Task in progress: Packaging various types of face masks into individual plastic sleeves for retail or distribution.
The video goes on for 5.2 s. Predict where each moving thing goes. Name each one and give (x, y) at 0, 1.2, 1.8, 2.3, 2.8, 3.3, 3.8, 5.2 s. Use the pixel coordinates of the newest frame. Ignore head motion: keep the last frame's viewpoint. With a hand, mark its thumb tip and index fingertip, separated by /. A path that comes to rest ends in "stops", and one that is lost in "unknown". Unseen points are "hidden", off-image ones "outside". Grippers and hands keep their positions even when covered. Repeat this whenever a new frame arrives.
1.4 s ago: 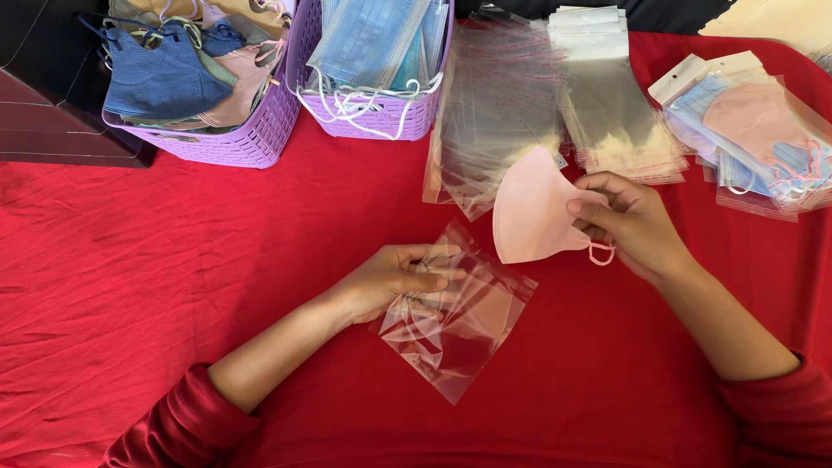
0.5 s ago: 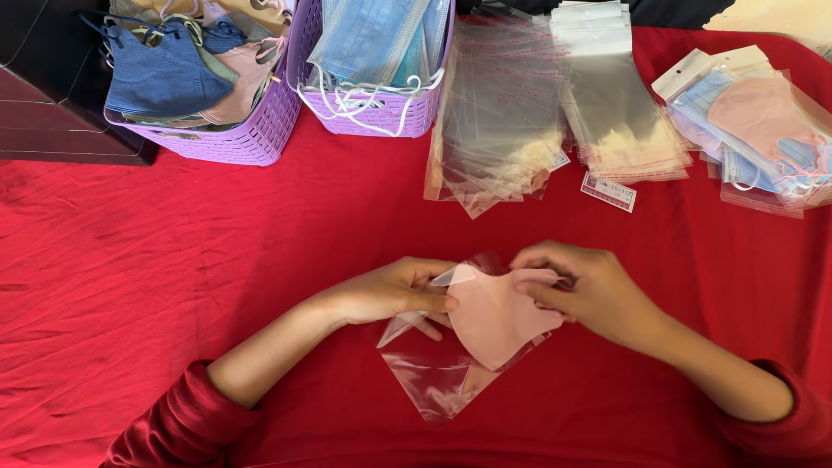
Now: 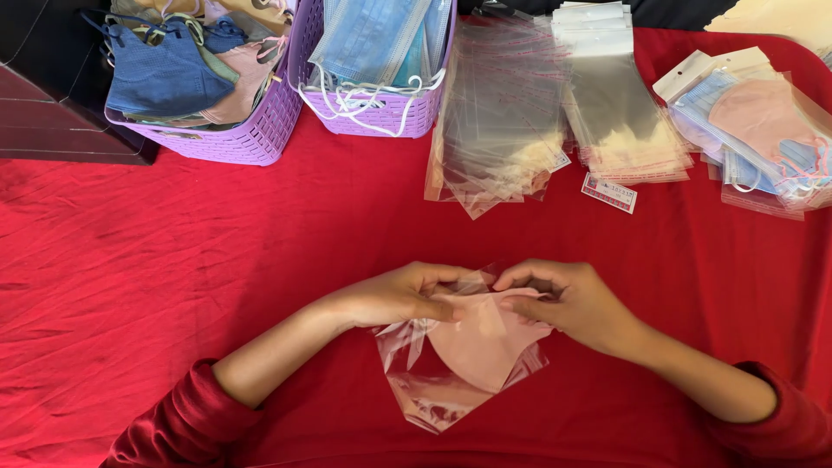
pink cloth mask: (485, 335) (496, 250) (490, 242) (501, 235) (503, 243) (501, 247) (504, 243) (471, 279)
small clear plastic sleeve: (458, 351) (457, 218) (466, 220) (481, 212) (481, 218) (490, 233) (495, 242) (488, 270)
left hand: (461, 308)/(487, 277) (482, 294)/(492, 278) (484, 287)/(485, 295) (461, 278)/(459, 239) (462, 267)/(464, 234) (467, 272)/(471, 250) (473, 281)/(479, 259) (456, 274)/(461, 263)
right hand: (503, 304)/(494, 286) (537, 251)/(535, 243) (521, 266)/(514, 259) (527, 258)/(521, 253) (522, 259)/(521, 263) (520, 262)/(520, 274) (519, 258)/(518, 272) (504, 278)/(503, 269)

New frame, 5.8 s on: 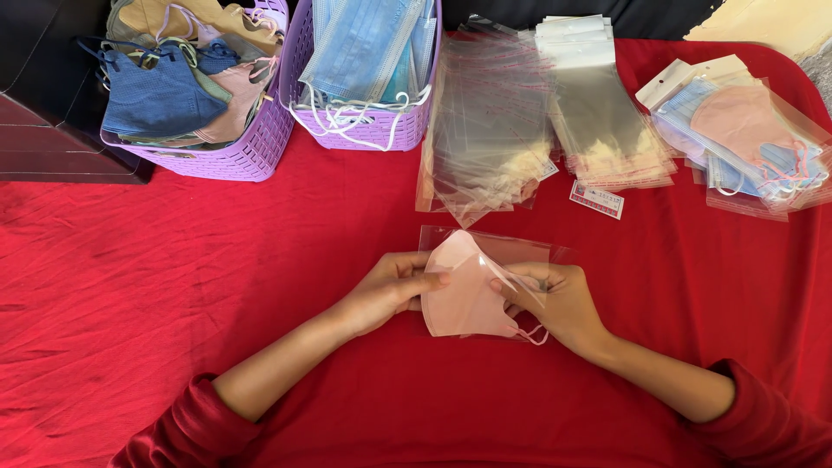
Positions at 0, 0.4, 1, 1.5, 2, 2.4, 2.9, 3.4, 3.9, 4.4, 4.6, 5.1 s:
pink cloth mask: (465, 289) (463, 287) (452, 265) (443, 253) (447, 246) (711, 76) (746, 115) stops
small clear plastic sleeve: (484, 282) (484, 282) (460, 260) (449, 248) (454, 241) (721, 77) (756, 119) stops
light blue surgical mask: (361, 45) (361, 45) (361, 45) (361, 45) (361, 45) (361, 45) (361, 45) (361, 45) (361, 45) (350, 9) outside (472, 293)
left hand: (452, 277)/(464, 261) (447, 286)/(455, 275) (432, 261)/(437, 260) (414, 246)/(421, 242) (424, 250)/(436, 233) (469, 319)/(486, 288) (487, 382)/(509, 323) (426, 207)/(416, 223) (337, 39)/(296, 35) (327, 2)/(312, 4) outside (451, 272)/(455, 261)
right hand: (498, 286)/(493, 275) (492, 281)/(490, 269) (519, 254)/(514, 243) (572, 215)/(554, 188) (540, 242)/(522, 217) (770, 113)/(775, 111) (790, 129)/outside (482, 320)/(463, 266) (485, 319)/(465, 267) (483, 319)/(463, 268) (482, 319)/(463, 269) (525, 260)/(510, 219)

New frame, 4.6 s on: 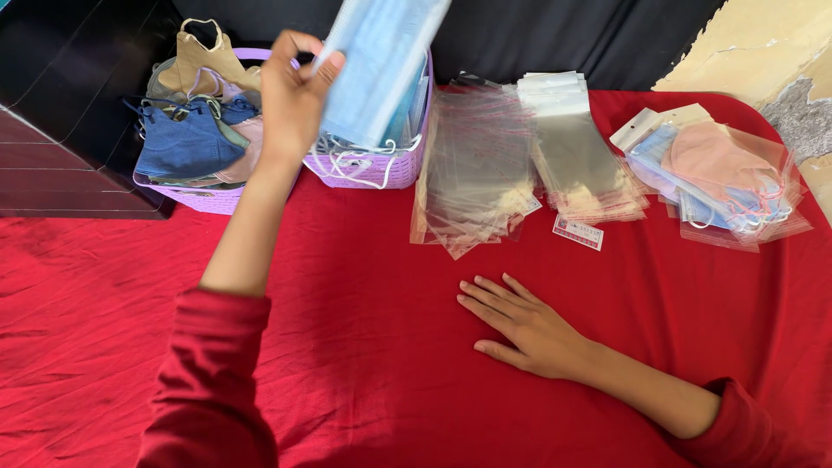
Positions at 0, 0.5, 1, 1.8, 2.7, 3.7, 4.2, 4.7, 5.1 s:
light blue surgical mask: (377, 58) (466, 320) (477, 296) (476, 299) (476, 299) (481, 299) (493, 294) (513, 280) (523, 262)
clear sleeve with white header: hidden (574, 144) (574, 144) (574, 144) (492, 190) (431, 286) (394, 276) (364, 257) (364, 249)
left hand: (343, 55)/(322, 57) (446, 299)/(451, 289) (432, 288)/(432, 283) (470, 326)/(464, 273) (411, 266)/(463, 261) (419, 276)/(431, 262) (377, 259)/(396, 222) (355, 242)/(354, 218) (386, 257)/(322, 201)
right hand: (477, 346)/(458, 298) (516, 289)/(503, 251) (514, 291)/(515, 273) (591, 214)/(588, 202) (547, 297)/(552, 288) (534, 271)/(530, 262) (527, 272)/(520, 256) (546, 264)/(539, 252) (565, 255)/(558, 243)

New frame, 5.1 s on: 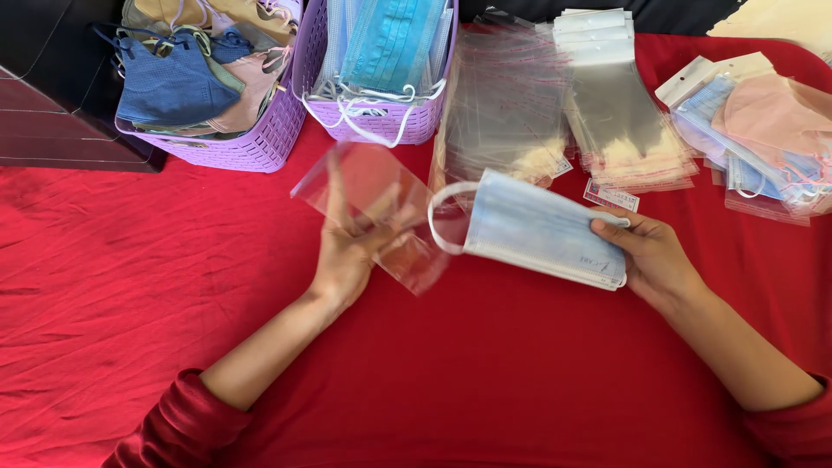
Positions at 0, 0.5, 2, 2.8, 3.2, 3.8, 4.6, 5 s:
light blue surgical mask: (546, 231) (533, 297) (512, 272) (524, 256) (521, 259) (516, 266) (517, 252) (522, 252)
clear sleeve with white header: (374, 214) (379, 210) (385, 210) (386, 211) (396, 222) (418, 223) (466, 228) (481, 233)
left hand: (401, 224)/(328, 159) (402, 229)/(338, 179) (397, 223)/(438, 217) (415, 230)/(442, 220) (423, 239)/(453, 226) (458, 273)/(463, 243) (498, 261)/(511, 251) (500, 256)/(493, 224)
right hand: (596, 226)/(588, 212) (568, 256)/(559, 247) (561, 255)/(556, 243) (568, 247)/(559, 237) (572, 250)/(568, 235) (567, 257)/(563, 246) (576, 250)/(571, 240) (570, 250)/(567, 240)

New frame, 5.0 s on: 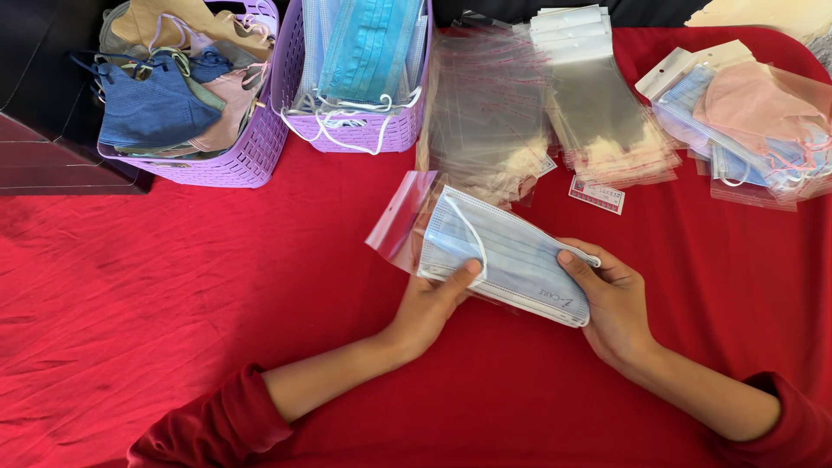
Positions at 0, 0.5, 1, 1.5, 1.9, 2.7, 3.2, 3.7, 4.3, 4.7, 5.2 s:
light blue surgical mask: (504, 257) (490, 248) (454, 226) (469, 242) (473, 241) (729, 70) (744, 104) stops
clear sleeve with white header: (462, 241) (453, 238) (420, 216) (443, 230) (458, 235) (724, 59) (740, 97) stops
turquoise surgical mask with white back: (369, 49) (369, 49) (369, 49) (369, 49) (369, 49) (369, 49) (369, 49) (369, 49) (372, 31) (342, 9) (486, 267)
left hand: (483, 262)/(476, 229) (475, 266)/(469, 237) (466, 249)/(452, 216) (508, 295)/(505, 255) (490, 273)/(481, 236) (515, 342)/(530, 287) (517, 365)/(526, 296) (428, 193)/(439, 191) (364, 43)/(334, 28) (320, 5)/outside (478, 295)/(496, 290)
right hand: (553, 252)/(551, 241) (561, 248)/(556, 241) (545, 258)/(538, 252) (541, 263)/(538, 259) (544, 265)/(543, 264) (755, 143)/(770, 165) (780, 149)/outside (500, 352)/(472, 296) (499, 347)/(471, 296) (500, 346)/(472, 297) (601, 233)/(537, 234)

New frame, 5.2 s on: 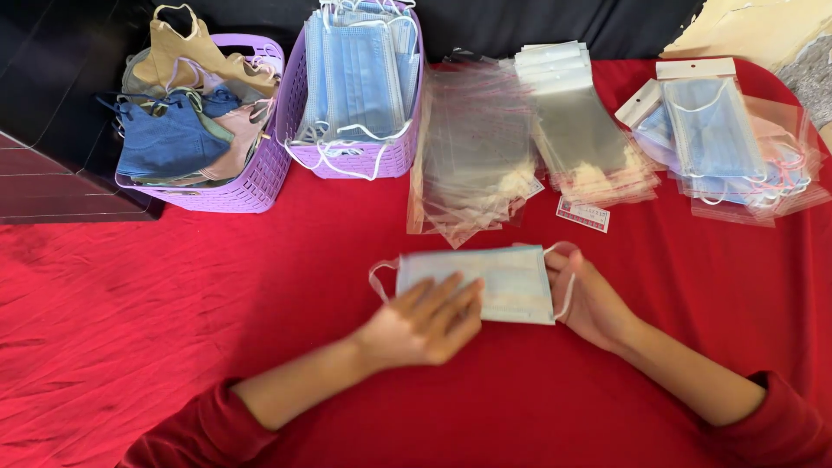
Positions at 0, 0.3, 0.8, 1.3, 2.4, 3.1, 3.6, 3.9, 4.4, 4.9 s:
turquoise surgical mask with white back: (476, 285) (480, 294) (478, 298) (473, 299) (496, 285) (495, 285) (496, 283) (499, 278) (501, 282) (522, 277)
clear sleeve with white header: (577, 124) (577, 124) (582, 146) (575, 154) (437, 277) (424, 269) (424, 271) (421, 253) (391, 242) (358, 230)
left hand: (465, 310)/(482, 305) (502, 289)/(480, 281) (553, 195)/(567, 189) (534, 190)/(547, 191) (411, 256)/(367, 247) (400, 241)/(398, 230) (418, 301)/(408, 222) (408, 280)/(403, 212) (394, 252)/(399, 222) (383, 264)/(329, 185)
right hand: (583, 250)/(526, 252) (528, 284)/(518, 260) (521, 288)/(512, 265) (524, 289)/(514, 266) (544, 270)/(539, 258) (537, 273)/(531, 266) (534, 274)/(551, 262) (535, 258)/(537, 246) (534, 262)/(531, 256) (549, 263)/(548, 247)

